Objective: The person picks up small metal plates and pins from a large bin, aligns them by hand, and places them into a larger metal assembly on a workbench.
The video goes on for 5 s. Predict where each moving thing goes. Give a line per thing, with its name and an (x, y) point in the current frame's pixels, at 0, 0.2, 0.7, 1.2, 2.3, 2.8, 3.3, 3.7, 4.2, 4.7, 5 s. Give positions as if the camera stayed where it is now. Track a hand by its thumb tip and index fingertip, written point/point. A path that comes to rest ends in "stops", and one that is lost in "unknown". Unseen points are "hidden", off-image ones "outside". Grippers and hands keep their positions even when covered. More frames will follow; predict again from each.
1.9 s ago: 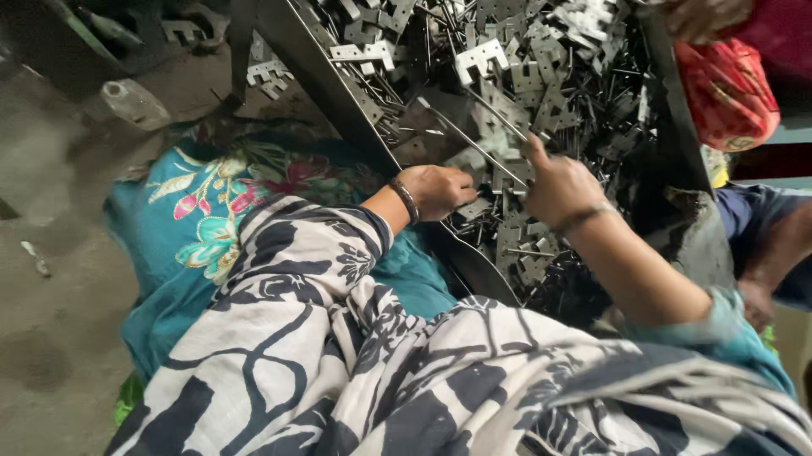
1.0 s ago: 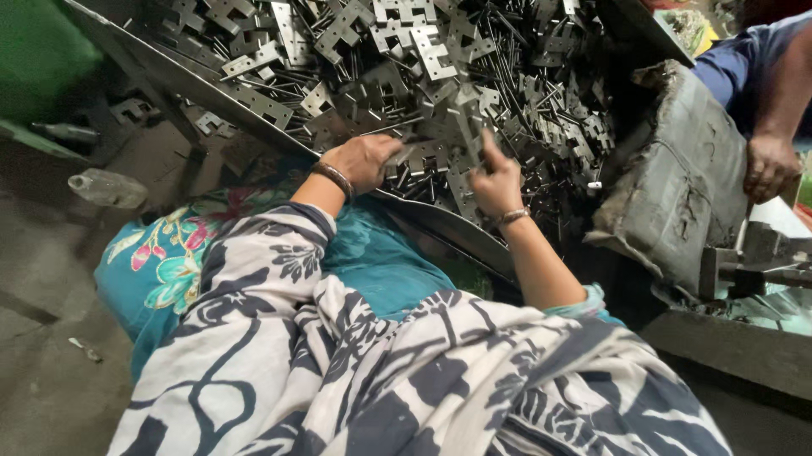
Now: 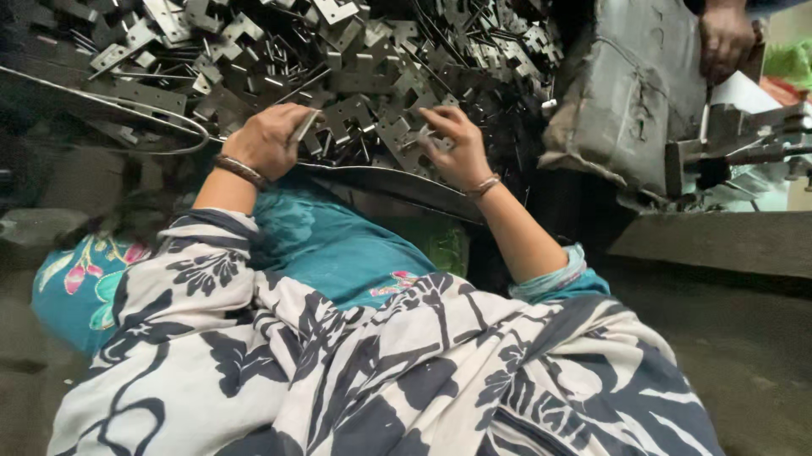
notched metal hinge plate: (306, 125) (238, 87) (303, 74) (283, 108) (667, 112) hidden hidden hidden hidden hidden hidden
notched metal hinge plate: hidden hidden (391, 76) (446, 77) (679, 115) hidden hidden hidden hidden hidden hidden
notched metal hinge plate: hidden hidden hidden hidden (359, 75) (430, 146) (381, 165) (419, 91) (395, 55) (445, 128) (697, 73)
notched metal hinge plate: hidden hidden hidden hidden hidden hidden (443, 150) (464, 138) (490, 112) (463, 120) (704, 69)
notched metal hinge plate: hidden hidden hidden hidden hidden hidden hidden hidden hidden (308, 141) (323, 132)
left hand: (298, 130)/(314, 112) (282, 97)/(291, 88) (287, 82)/(285, 74) (288, 73)/(299, 56) (315, 34)/(329, 28) (397, 143)/(403, 129) (359, 166)/(364, 144) (396, 92)/(405, 82) (401, 49)/(408, 53) (440, 138)/(434, 108) (311, 140)/(303, 111)
right hand: (417, 138)/(417, 109) (436, 114)/(445, 87) (391, 99)/(388, 74) (448, 110)/(469, 74) (443, 180)/(417, 122) (450, 172)/(427, 144) (454, 169)/(433, 138) (467, 163)/(477, 114) (486, 131)/(488, 111) (491, 132)/(490, 105) (690, 86)/(716, 58)

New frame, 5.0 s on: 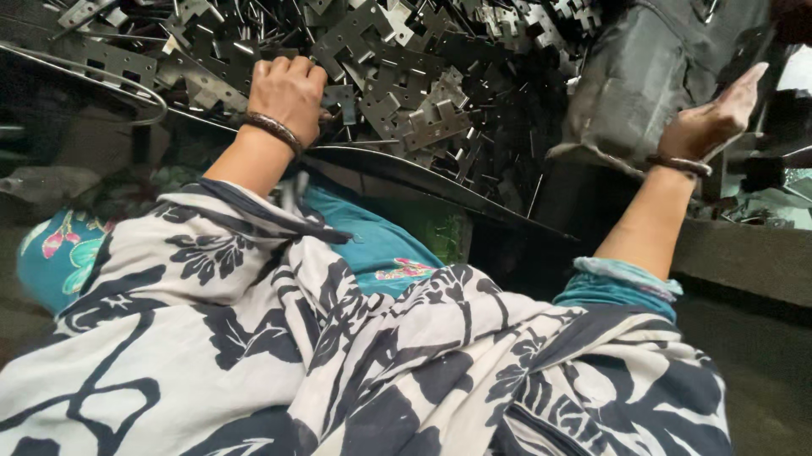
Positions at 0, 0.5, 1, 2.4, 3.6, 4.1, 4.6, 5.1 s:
notched metal hinge plate: (736, 70) (674, 105) (674, 105) hidden hidden hidden hidden hidden
notched metal hinge plate: (743, 66) (687, 107) (687, 107) hidden hidden hidden hidden hidden
notched metal hinge plate: (332, 104) (309, 54) (402, 115) (280, 24) (671, 102) (671, 102) (671, 102) hidden
notched metal hinge plate: hidden (459, 101) (459, 102) (459, 108) (684, 106) (684, 106) (684, 106) hidden
notched metal hinge plate: hidden hidden hidden hidden hidden (265, 17) (382, 51) (368, 47)
notched metal hinge plate: hidden hidden hidden hidden hidden (420, 102) (513, 82) (406, 57)
left hand: (320, 112)/(313, 80) (328, 47)/(325, 23) (402, 134)/(401, 137) (316, 23)/(320, 31) (316, 76)/(328, 70) outside (372, 73)/(383, 61) (385, 57)/(401, 55)
right hand: (724, 85)/(757, 56) (461, 148)/(436, 114) (475, 116)/(472, 100) (473, 117)/(479, 89) (521, 103)/(549, 70) (418, 107)/(421, 90) (527, 75)/(522, 66) (425, 109)/(429, 65)

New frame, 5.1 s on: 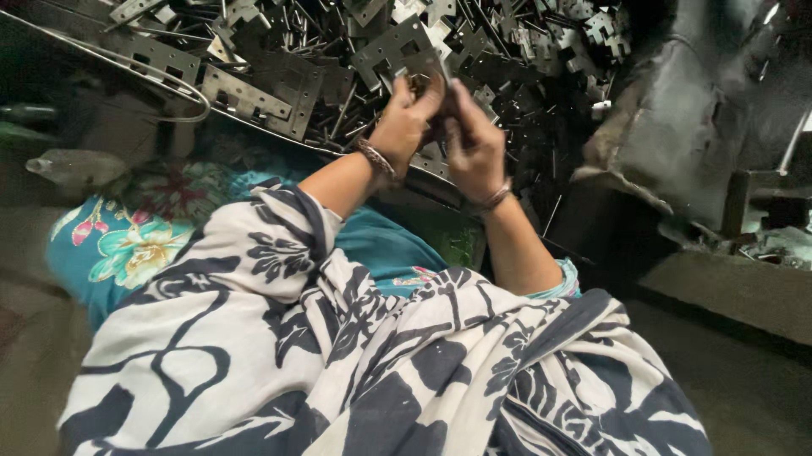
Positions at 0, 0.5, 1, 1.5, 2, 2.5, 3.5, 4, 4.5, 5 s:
notched metal hinge plate: (396, 57) (531, 86) (696, 120) (696, 120) (696, 120) hidden hidden hidden hidden hidden
notched metal hinge plate: (438, 70) (592, 101) (710, 125) (710, 125) (710, 125) hidden hidden hidden hidden hidden
notched metal hinge plate: hidden hidden (299, 26) (317, 80) (398, 96) (687, 75) (681, 112) (681, 112) (681, 112) hidden
notched metal hinge plate: hidden hidden (493, 85) (528, 113) (444, 93) (697, 75) (699, 115) (699, 115) (699, 115) hidden
notched metal hinge plate: hidden hidden hidden hidden hidden hidden (365, 45) (411, 118) (301, 69) (391, 115)
notched metal hinge plate: hidden hidden hidden hidden hidden hidden hidden (485, 96) (552, 100) (397, 117)
left hand: (414, 68)/(428, 67) (327, 83)/(328, 68) (314, 11)/(308, 2) (345, 114)/(346, 104) (401, 73)/(420, 64) (398, 69)/(384, 25) (361, 41)/(369, 43) (388, 128)/(386, 122) (330, 51)/(333, 49) (371, 67)/(409, 76)
right hand: (449, 120)/(457, 78) (687, 119)/(726, 86) (464, 135)/(495, 74) (555, 118)/(565, 113) (457, 112)/(474, 70) (675, 92)/(707, 63) (516, 122)/(547, 81) (453, 145)/(482, 85) (571, 89)/(565, 80) (409, 142)/(405, 98)

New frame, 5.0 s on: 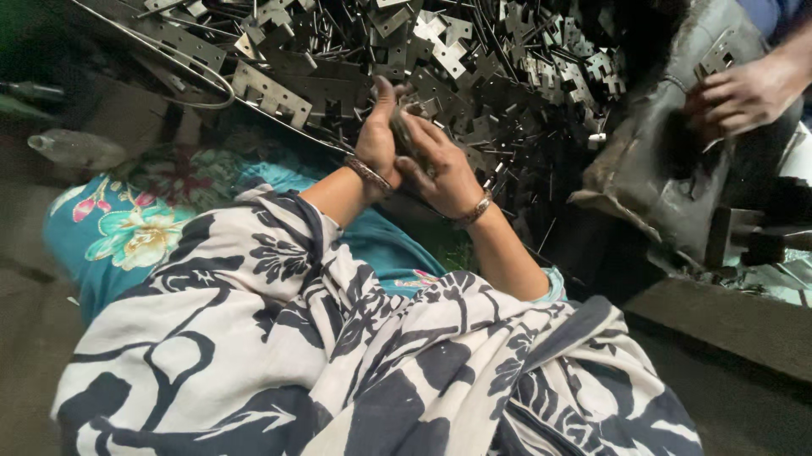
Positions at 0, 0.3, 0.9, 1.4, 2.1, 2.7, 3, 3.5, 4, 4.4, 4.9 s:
notched metal hinge plate: (398, 127) (635, 95) (695, 164) hidden hidden hidden hidden hidden hidden hidden hidden
notched metal hinge plate: (405, 129) (645, 98) (708, 170) hidden hidden hidden hidden hidden hidden hidden hidden
notched metal hinge plate: hidden hidden (401, 66) (393, 90) (390, 82) (393, 52) (412, 112) (718, 134) (678, 158) stops
notched metal hinge plate: hidden hidden hidden (459, 139) (504, 136) (523, 128) (434, 111) (726, 134) (693, 160) stops
notched metal hinge plate: hidden hidden hidden hidden hidden hidden hidden hidden (402, 89) (334, 46) (362, 64)
notched metal hinge plate: hidden hidden hidden hidden hidden hidden hidden hidden hidden (426, 114) (490, 138)
left hand: (382, 79)/(417, 91) (340, 78)/(338, 72) (412, 70)/(396, 61) (365, 70)/(376, 82) (369, 96)/(379, 94) (397, 64)/(400, 63) (410, 77)/(434, 86) (285, 57)/(253, 43) (381, 68)/(382, 57) (327, 43)/(321, 7) (373, 108)/(385, 70)
right hand: (413, 155)/(413, 112) (632, 138)/(650, 109) (459, 140)/(489, 104) (476, 153)/(474, 126) (527, 148)/(532, 132) (542, 118)/(540, 108) (453, 133)/(475, 78) (712, 152)/(743, 126) (431, 125)/(449, 85) (437, 136)/(444, 115) (492, 147)/(503, 138)

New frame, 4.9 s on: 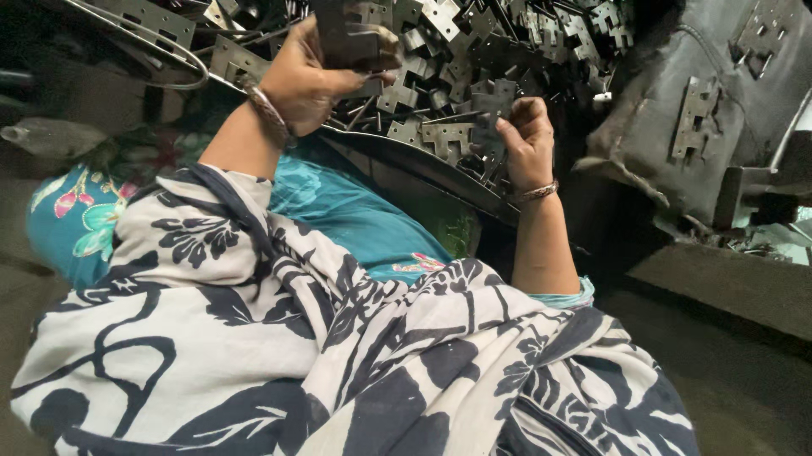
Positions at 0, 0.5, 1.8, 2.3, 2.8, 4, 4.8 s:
notched metal hinge plate: (353, 35) hidden (576, 111) (737, 108) (739, 142) (739, 142) hidden
notched metal hinge plate: (495, 111) hidden (589, 110) (744, 110) (752, 145) (752, 145) hidden
notched metal hinge plate: hidden hidden hidden hidden (391, 50) (408, 132) (447, 118)
notched metal hinge plate: hidden hidden hidden hidden hidden (556, 143) (469, 117)
left hand: (369, 83)/(380, 40) (427, 94)/(428, 75) (368, 82)/(367, 11) (383, 62)/(387, 55) (377, 88)/(400, 43) (389, 122)/(397, 127) (436, 79)/(466, 81)
right hand: (497, 121)/(509, 111) (502, 140)/(513, 126) (577, 136)/(591, 104) (724, 118)/(750, 84) (494, 137)/(498, 89) (566, 127)/(569, 119) (474, 155)/(493, 106)

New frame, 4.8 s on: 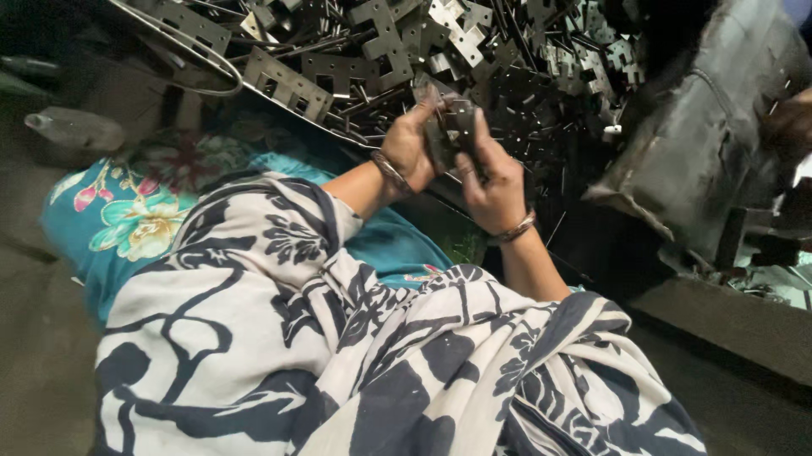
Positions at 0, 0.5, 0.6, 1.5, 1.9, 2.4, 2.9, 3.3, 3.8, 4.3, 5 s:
notched metal hinge plate: (438, 127) (738, 127) (713, 138) (701, 149) (701, 149) hidden hidden hidden hidden hidden hidden
notched metal hinge plate: (459, 127) (748, 125) (721, 137) (714, 155) (714, 155) hidden hidden hidden hidden hidden hidden
notched metal hinge plate: hidden hidden hidden hidden (413, 136) (407, 105) (682, 129) (694, 154) hidden hidden hidden
notched metal hinge plate: hidden hidden hidden (536, 80) (529, 130) (489, 112) (697, 131) (708, 160) hidden hidden hidden
notched metal hinge plate: hidden hidden hidden hidden hidden hidden hidden hidden (378, 57) (415, 124) (500, 90)
notched metal hinge plate: hidden hidden hidden hidden hidden hidden hidden hidden (435, 95) (524, 104) (513, 92)
left hand: (429, 91)/(457, 94) (277, 84)/(228, 40) (287, 89)/(238, 49) outside (402, 120)/(406, 127) (414, 68)/(439, 69) (402, 82)/outside (408, 94)/(402, 55) (348, 37)/(353, 21) (394, 122)/(404, 125) (438, 134)/(427, 84)
right hand: (464, 164)/(482, 118) (720, 156)/(765, 124) (709, 168)/(744, 135) (551, 78)/(569, 72) (534, 147)/(541, 121) (492, 132)/(515, 90) (676, 143)/(708, 122) (593, 124)/(615, 103) (441, 120)/(454, 81) (517, 121)/(529, 101) (523, 127)/(533, 94)

